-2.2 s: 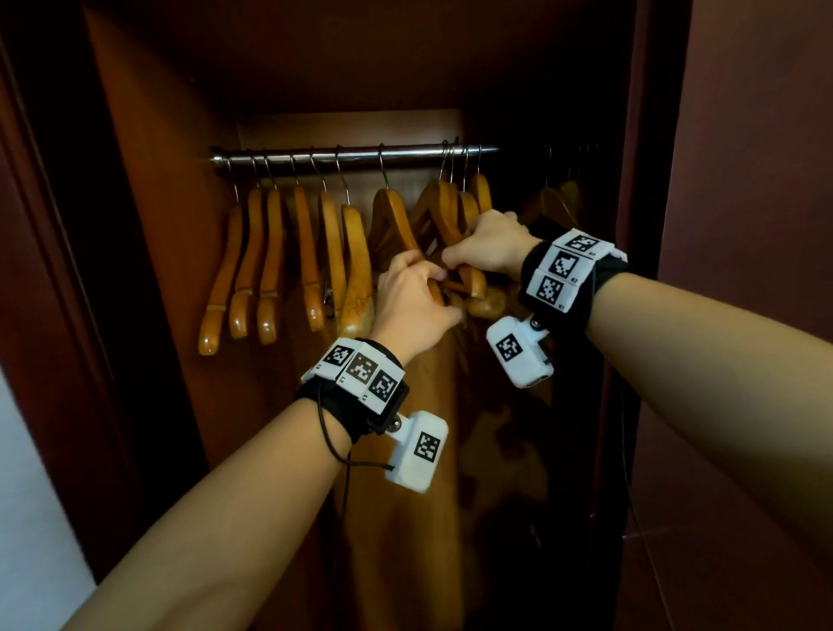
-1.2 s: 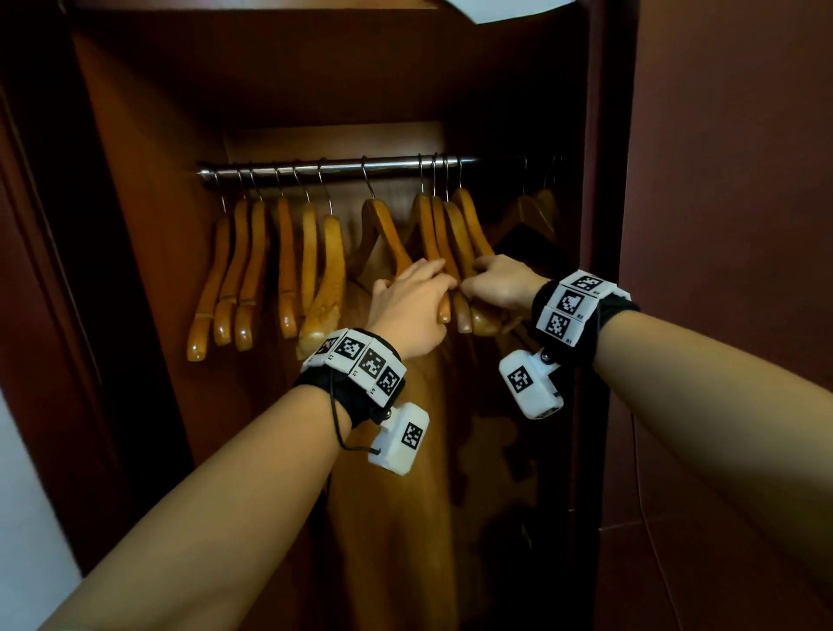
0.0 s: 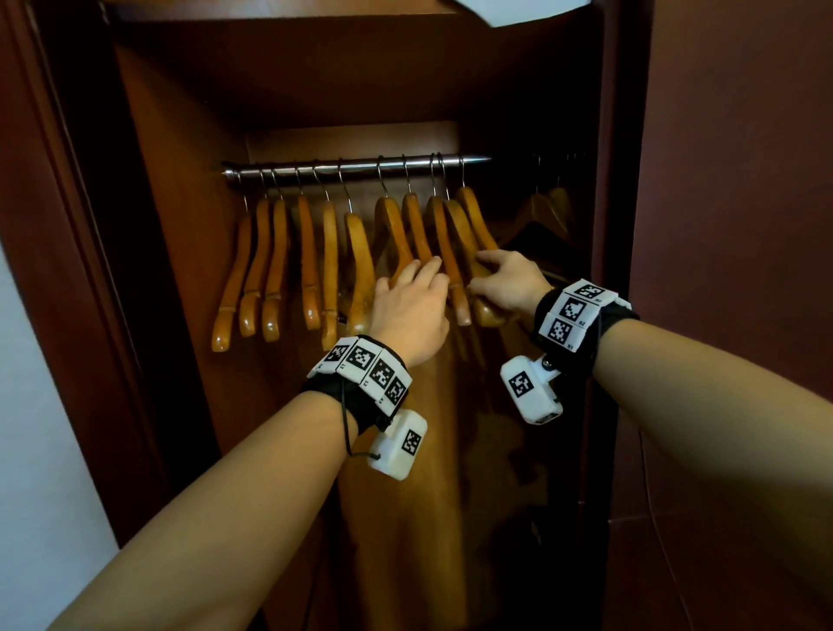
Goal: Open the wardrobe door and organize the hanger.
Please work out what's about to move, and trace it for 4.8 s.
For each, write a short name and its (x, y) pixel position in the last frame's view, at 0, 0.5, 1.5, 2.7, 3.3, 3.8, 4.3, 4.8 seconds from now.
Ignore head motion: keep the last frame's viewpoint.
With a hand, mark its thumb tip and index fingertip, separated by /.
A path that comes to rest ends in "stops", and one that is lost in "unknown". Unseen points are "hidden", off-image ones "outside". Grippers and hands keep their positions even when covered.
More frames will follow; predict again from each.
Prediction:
dark red sliding wardrobe door: (600, 260) (600, 260) (725, 377) (619, 382) (554, 373) (516, 369) (513, 369) (493, 370)
wide wooden hanger: (394, 238) (409, 244) (431, 262) (431, 262) hidden hidden hidden hidden
slim wooden hanger: (418, 234) (432, 242) (453, 251) (453, 251) hidden hidden hidden hidden
wide wooden hanger: (467, 247) (476, 251) (541, 245) hidden hidden hidden hidden hidden
slim wooden hanger: (480, 225) (494, 232) (556, 230) hidden hidden hidden hidden hidden
left hand: (441, 310)/(446, 275) (493, 325)/(492, 309) (587, 377)/(580, 355) (510, 381)/(516, 366) (431, 391)/(437, 377) (382, 362)/(325, 322) (402, 344)/(388, 322) (366, 346)/(355, 337)
right hand: (467, 281)/(480, 250) (500, 299)/(504, 275) (588, 324)/(562, 321) (533, 349)/(501, 266) (449, 358)/(413, 275) (406, 361)/(363, 283) (429, 361)/(401, 273) (397, 363)/(364, 275)

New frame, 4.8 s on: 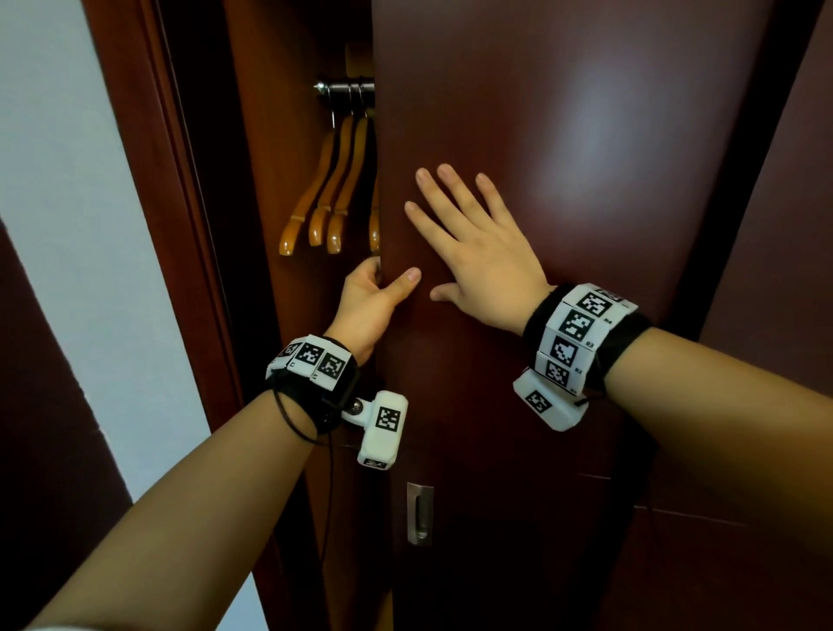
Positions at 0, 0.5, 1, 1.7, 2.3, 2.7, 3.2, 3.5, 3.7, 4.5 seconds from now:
dark red sliding wardrobe door: (534, 319) (503, 312) (474, 316) (478, 367) (463, 368) stops
dark red sliding wardrobe door: (768, 345) (768, 345) (768, 345) (768, 345) (768, 345) outside outside outside (797, 460) (664, 435)
left hand: (412, 271)/(406, 261) (334, 291)/(314, 273) (323, 335)/(326, 317) (386, 401)/(394, 391) (718, 526)/(669, 472) (725, 479)/(674, 442) (648, 450)/(639, 441) (600, 444)/(588, 431) (557, 439)/(549, 428) (432, 419)/(412, 402)
right hand: (440, 293)/(418, 198) (371, 288)/(343, 199) (328, 284)/(298, 200) (369, 348)/(350, 263) (705, 470)/(668, 412) (788, 491)/(762, 409) (722, 491)/(708, 399) (671, 485)/(655, 396) (652, 464)/(625, 387) (687, 454)/(669, 384)

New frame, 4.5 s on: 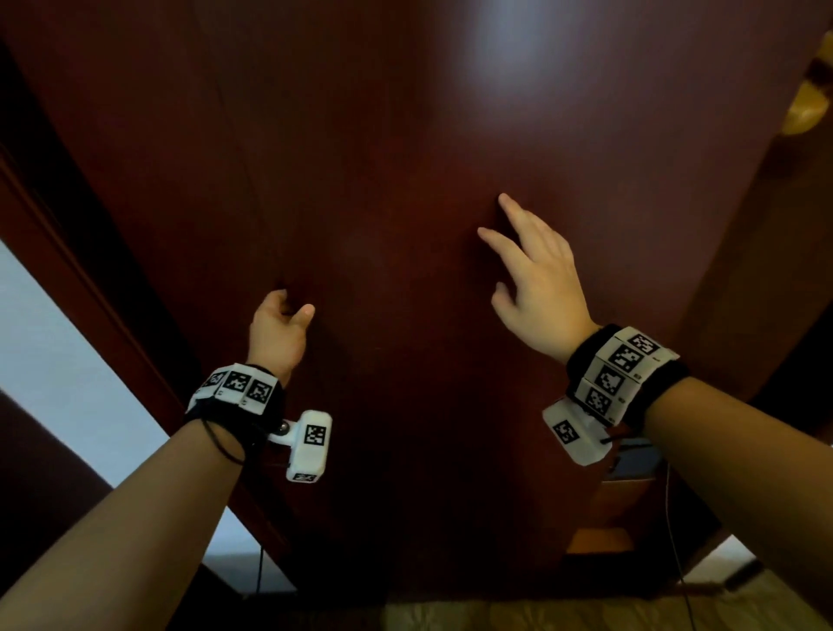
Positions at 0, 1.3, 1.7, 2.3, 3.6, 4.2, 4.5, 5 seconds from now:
dark red sliding wardrobe door: (488, 273) (581, 259) (506, 260) (421, 264) (587, 22) stops
reddish wooden hanger: hidden (743, 66) (743, 66) (743, 66) outside (727, 16) (725, 13) (750, 1)
left hand: (309, 303)/(294, 293) (535, 309)/(490, 263) (497, 318)/(445, 268) (446, 317)/(386, 271) (800, 95)/(807, 36) (764, 134)/(761, 61) (751, 136)/(743, 66) (764, 116)/(759, 70)
right hand: (506, 285)/(487, 228) (653, 289)/(659, 226) (591, 295)/(588, 233) (521, 305)/(511, 247) outside (791, 57)/(814, 15) (786, 57)/(812, 11) (789, 52)/(808, 38)

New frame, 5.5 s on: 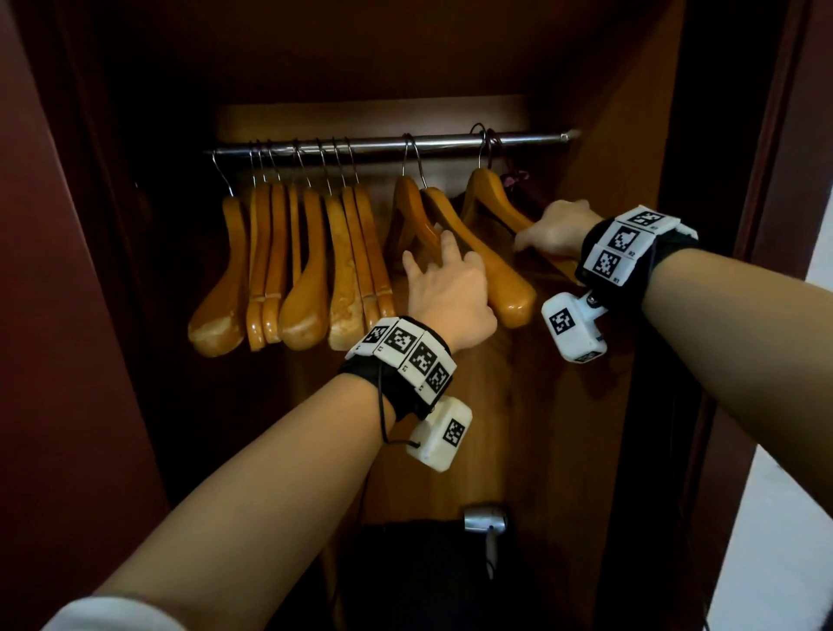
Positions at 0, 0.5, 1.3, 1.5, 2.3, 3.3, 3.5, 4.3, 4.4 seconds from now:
wide wooden hanger with worn tip: (229, 280) (229, 280) (229, 280) (229, 280) (251, 248) (247, 241) (244, 241) (200, 232) (196, 232)
slim wooden hanger: (259, 260) (259, 260) (259, 260) (259, 260) (259, 260) (278, 245) (275, 245) (224, 225) (220, 225)
slim wooden hanger: (277, 260) (277, 260) (277, 260) (277, 260) (277, 260) (310, 250) (305, 250) (258, 243) (258, 243)
thin pale wooden hanger: (295, 237) (295, 237) (295, 237) (295, 237) (295, 237) (317, 235) (314, 235) (276, 232) (270, 233)
wide wooden hanger: (311, 273) (311, 273) (311, 273) (311, 273) (330, 256) (342, 248) (340, 248) (299, 237) (293, 237)
pale worn wooden hanger: (344, 271) (344, 271) (337, 236) (337, 260) (354, 231) (372, 242) (371, 244) (359, 243) (359, 243)
reddish wooden hanger: (416, 221) (398, 219) (429, 242) stops
wide wooden hanger: (482, 258) (451, 265) (475, 264) stops
notched wooden hanger: (505, 211) (485, 222) (469, 209) (512, 242) stops
purple padded satin hanger: (517, 193) (497, 209) (492, 194) (531, 225) stops
purple padded satin hanger: (530, 191) (509, 208) (545, 209) (555, 210) stops
left hand: (479, 311)/(473, 281) (471, 327)/(457, 248) (383, 325)/(350, 248) (360, 304)/(315, 250) (277, 283)/(264, 274) (316, 294)/(260, 271) (306, 291)/(257, 270) (249, 274)/(200, 267) (242, 276)/(194, 270)
right hand: (513, 243)/(548, 224) (490, 268)/(517, 235) (453, 252)/(459, 204) (361, 277)/(353, 221) (299, 284)/(314, 267) (326, 333)/(336, 303) (319, 333)/(330, 301) (268, 335)/(292, 306) (262, 336)/(287, 308)

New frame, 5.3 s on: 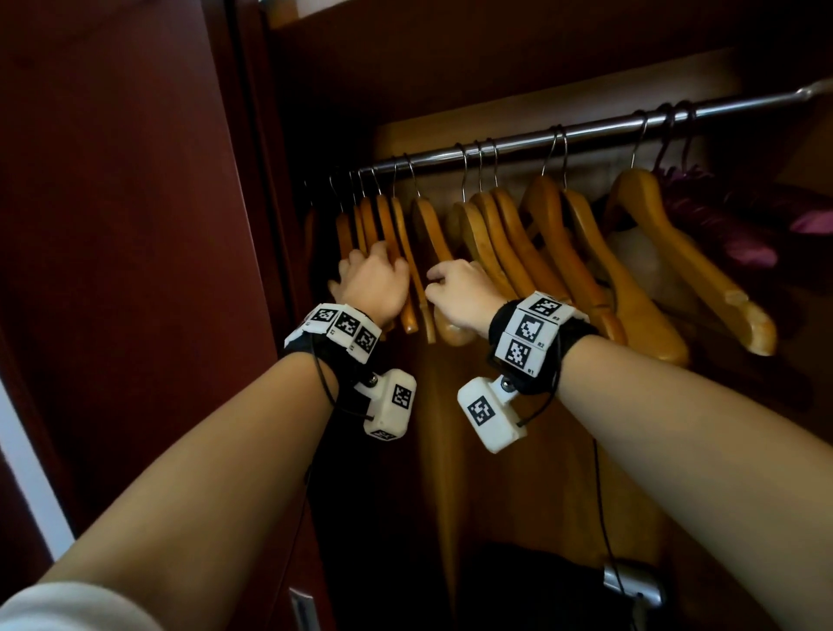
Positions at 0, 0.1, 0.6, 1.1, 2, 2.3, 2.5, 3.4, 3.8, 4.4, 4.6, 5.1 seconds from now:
dark red sliding wardrobe door: (143, 286) (143, 286) (143, 286) (143, 286) (143, 286) (143, 286) (143, 286) (143, 286) (143, 286) (143, 286) (143, 286) (72, 524)
slim wooden hanger: (368, 228) (368, 230) (365, 233) (365, 237) (345, 269) (345, 269) (345, 269) (345, 269) (345, 269) (345, 269) (345, 269) hidden
slim wooden hanger: (391, 241) (390, 236) (385, 232) (387, 233) (364, 268) (364, 268) (364, 268) (364, 268) (364, 268) (364, 268) (364, 268) hidden
thin pale wooden hanger: (411, 260) (411, 260) (408, 248) (423, 243) (416, 264) (416, 264) (416, 264) (416, 264) (416, 264) (416, 264) (416, 264) hidden
wide wooden hanger: (439, 254) (439, 256) (448, 272) (448, 272) (448, 272) (448, 272) (448, 272) (448, 272) (448, 272) (448, 272) (448, 272) hidden
pale worn wooden hanger: (484, 250) (484, 250) (482, 237) (489, 273) (461, 240) (463, 246) (460, 251) (478, 280) (478, 280) (478, 280) (478, 280) hidden
reddish wooden hanger: (566, 254) (566, 254) (566, 254) (566, 254) (566, 254) (546, 251) (541, 254) (565, 252) (568, 268) (568, 268) (568, 268) hidden
wide wooden hanger: (621, 280) (621, 280) (621, 280) (621, 280) (608, 271) (600, 276) (598, 276) (634, 279) (650, 275) stops
left hand: (399, 260)/(382, 248) (416, 267)/(394, 255) (455, 292)/(407, 270) (453, 296)/(420, 274) (551, 279)/(543, 234) (574, 299)/(567, 255) (576, 316)/(568, 270) (623, 358)/(602, 296) (545, 374)/(550, 346) (303, 484)/(309, 496) (276, 549)/(283, 561) outside
right hand: (429, 286)/(427, 275) (431, 286)/(429, 275) (461, 274)/(458, 242) (494, 302)/(511, 275) (623, 256)/(606, 246) (607, 301)/(606, 285) (585, 304)/(607, 281) (657, 312)/(648, 276) (553, 355)/(543, 315) (318, 462)/(322, 441) (282, 498)/(312, 473) (293, 494)/(323, 480)

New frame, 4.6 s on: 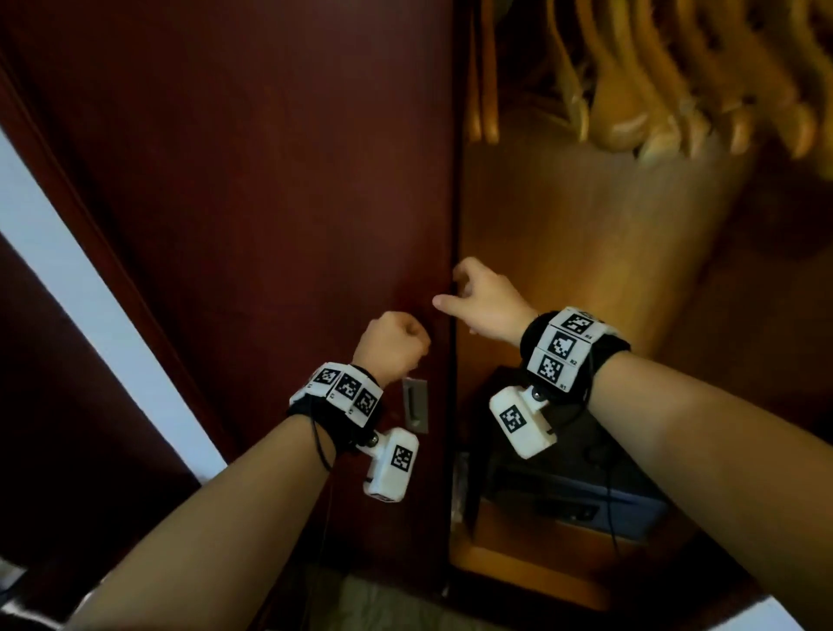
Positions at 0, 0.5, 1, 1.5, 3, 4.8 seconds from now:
dark red sliding wardrobe door: (299, 260) (296, 296) (336, 308) (471, 314) (783, 351) outside
left hand: (424, 338)/(431, 347) (418, 410)/(420, 412) (430, 410)/(428, 408) (500, 428)/(497, 426) (674, 474)/(662, 472) (814, 516)/(786, 477)
right hand: (433, 293)/(449, 276) (430, 295)/(449, 285) (438, 296)/(457, 286) (520, 308)/(536, 302) (738, 344)/(750, 345) outside

